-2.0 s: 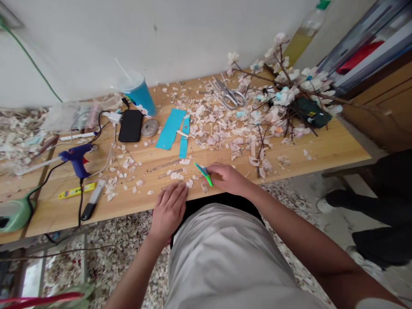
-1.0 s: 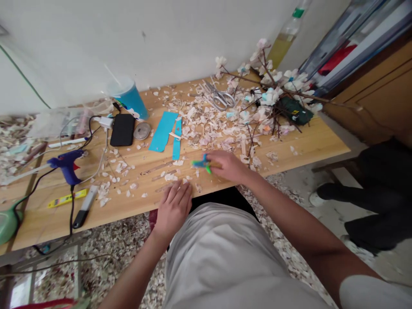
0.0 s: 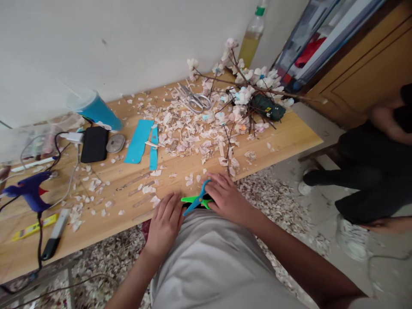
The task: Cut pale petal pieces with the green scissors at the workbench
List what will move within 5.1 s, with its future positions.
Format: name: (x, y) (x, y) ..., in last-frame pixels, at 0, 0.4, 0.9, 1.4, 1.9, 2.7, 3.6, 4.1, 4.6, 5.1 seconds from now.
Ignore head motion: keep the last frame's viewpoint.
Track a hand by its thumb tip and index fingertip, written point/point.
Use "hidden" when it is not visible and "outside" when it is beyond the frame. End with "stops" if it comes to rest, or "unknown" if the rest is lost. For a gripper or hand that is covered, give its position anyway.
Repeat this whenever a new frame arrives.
green and blue scissors: (198, 201) (195, 208) (183, 220) (203, 207) (201, 211) (196, 213) (204, 222) (202, 221) stops
left hand: (181, 210)/(185, 198) (174, 215)/(179, 202) (175, 216)/(176, 202) (182, 212)/(185, 197) (147, 209)/(151, 199) (144, 211)/(144, 202) (179, 216)/(183, 212) (151, 218)/(153, 217) (155, 208)/(153, 203) (157, 209)/(156, 206)
right hand: (207, 200)/(202, 190) (203, 207)/(197, 197) (193, 219)/(184, 211) (208, 210)/(200, 198) (206, 214)/(198, 203) (203, 216)/(192, 205) (201, 222)/(194, 215) (201, 222)/(192, 215) stops

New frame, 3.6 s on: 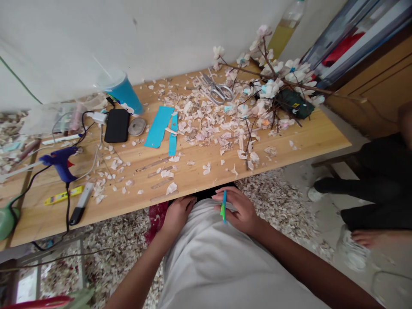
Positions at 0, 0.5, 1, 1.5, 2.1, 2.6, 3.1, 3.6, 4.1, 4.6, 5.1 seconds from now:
green and blue scissors: (223, 207) (221, 207) (219, 208) (218, 208) (216, 207) (216, 206) (178, 204) (186, 210) (186, 208) (189, 202) (193, 207)
pale petal scrap: (171, 188) (171, 188) (172, 186) (175, 187) (175, 187) (175, 186) (175, 187) (176, 190) (177, 189) (177, 188) (178, 193)
left hand: (193, 202)/(197, 199) (171, 198)/(171, 198) (173, 190)/(170, 185) (174, 191)/(173, 189) (173, 187)/(169, 181) (173, 188)/(176, 178) (168, 187)/(171, 179) (174, 189)/(172, 190) (174, 189)/(175, 180) (173, 188)/(173, 183) (177, 192)/(173, 192)
right hand: (220, 207)/(214, 199) (219, 208)/(212, 199) (218, 208)/(210, 199) (217, 209)/(209, 200) (216, 208)/(208, 200) (218, 208)/(209, 199) (189, 204)/(183, 194) (195, 202)/(193, 200) (196, 199)/(193, 199) (197, 196)/(193, 195) (202, 201)/(198, 199)

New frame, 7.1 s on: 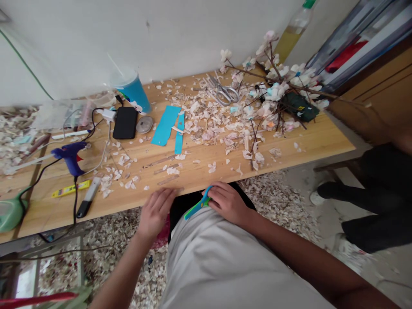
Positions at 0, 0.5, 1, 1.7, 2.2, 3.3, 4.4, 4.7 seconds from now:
green and blue scissors: (200, 204) (210, 195) (282, 161) (307, 162) (297, 166) (240, 191) (277, 161) (302, 160)
thin brown twig: (254, 149) (254, 149) (254, 149) (254, 149) (254, 149) (264, 151) (264, 136) (280, 136)
left hand: (165, 200)/(173, 190) (179, 177)/(172, 162) (197, 170)/(190, 154) (237, 196)/(242, 178) (235, 216)/(246, 200) unknown
right hand: (209, 198)/(204, 198) (216, 192)/(210, 192) (261, 166)/(263, 161) (281, 163)/(283, 160) (272, 169)/(273, 161) (249, 192)/(238, 178) (279, 167)/(279, 165) (299, 165)/(299, 160)

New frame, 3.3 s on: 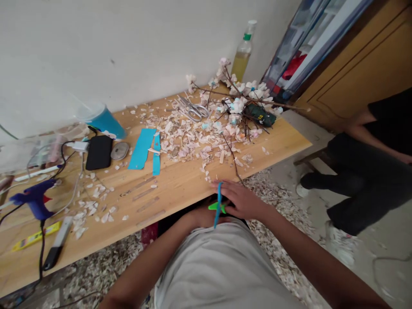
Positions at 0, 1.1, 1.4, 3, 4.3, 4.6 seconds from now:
green and blue scissors: (219, 206) (248, 170) (265, 168) (276, 171) (189, 154) (180, 167)
thin brown twig: (234, 163) (233, 148) (244, 147) (245, 156) stops
pale pink petal piece: hidden hidden hidden hidden (179, 157) (166, 156)
right hand: (227, 205)/(215, 193) (250, 176)/(250, 174) (263, 172)/(263, 168) (263, 178)/(270, 166) (184, 158)/(187, 154) (180, 177)/(184, 168)

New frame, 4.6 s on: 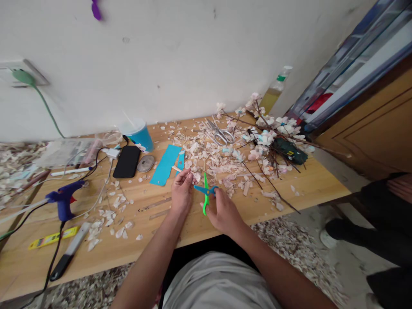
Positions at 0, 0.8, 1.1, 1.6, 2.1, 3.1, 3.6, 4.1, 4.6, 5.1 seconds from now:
green and blue scissors: (206, 191) (206, 189) (257, 194) (203, 188) (201, 187) (201, 183) stops
left hand: (192, 175)/(190, 171) (198, 178)/(198, 180) (199, 178)/(198, 175) (192, 175)/(190, 170) (193, 175)/(188, 171) (196, 176)/(191, 171) (196, 177)/(191, 172) (196, 177)/(193, 174) (195, 176)/(193, 175) (197, 176)/(196, 177)
right hand: (205, 203)/(210, 194) (208, 198)/(209, 199) (238, 202)/(238, 196) (206, 200)/(209, 194) (204, 199)/(208, 187) (205, 194)/(208, 189) (206, 195)/(209, 190) stops

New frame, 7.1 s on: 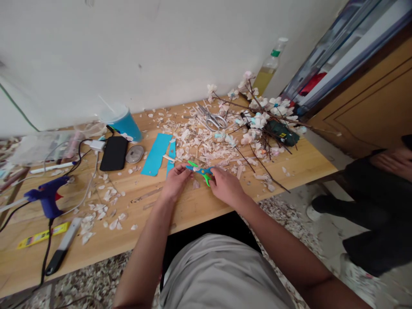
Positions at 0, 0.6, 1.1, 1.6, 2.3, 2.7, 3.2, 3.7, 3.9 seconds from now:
green and blue scissors: (202, 172) (199, 173) (200, 172) (199, 171) (198, 172) (198, 172) (199, 172) (254, 192) (305, 225)
pale pink petal piece: (194, 169) (194, 171) (193, 170) (192, 167) (188, 165) (185, 164) (189, 167) (192, 169) (192, 170)
right hand: (211, 180)/(210, 178) (208, 183)/(209, 179) (209, 182)/(209, 178) (206, 183)/(208, 179) (205, 182)/(207, 178) (206, 181)/(206, 178) (208, 181)/(208, 179) (252, 197)/(247, 193) (295, 236)/(301, 225)

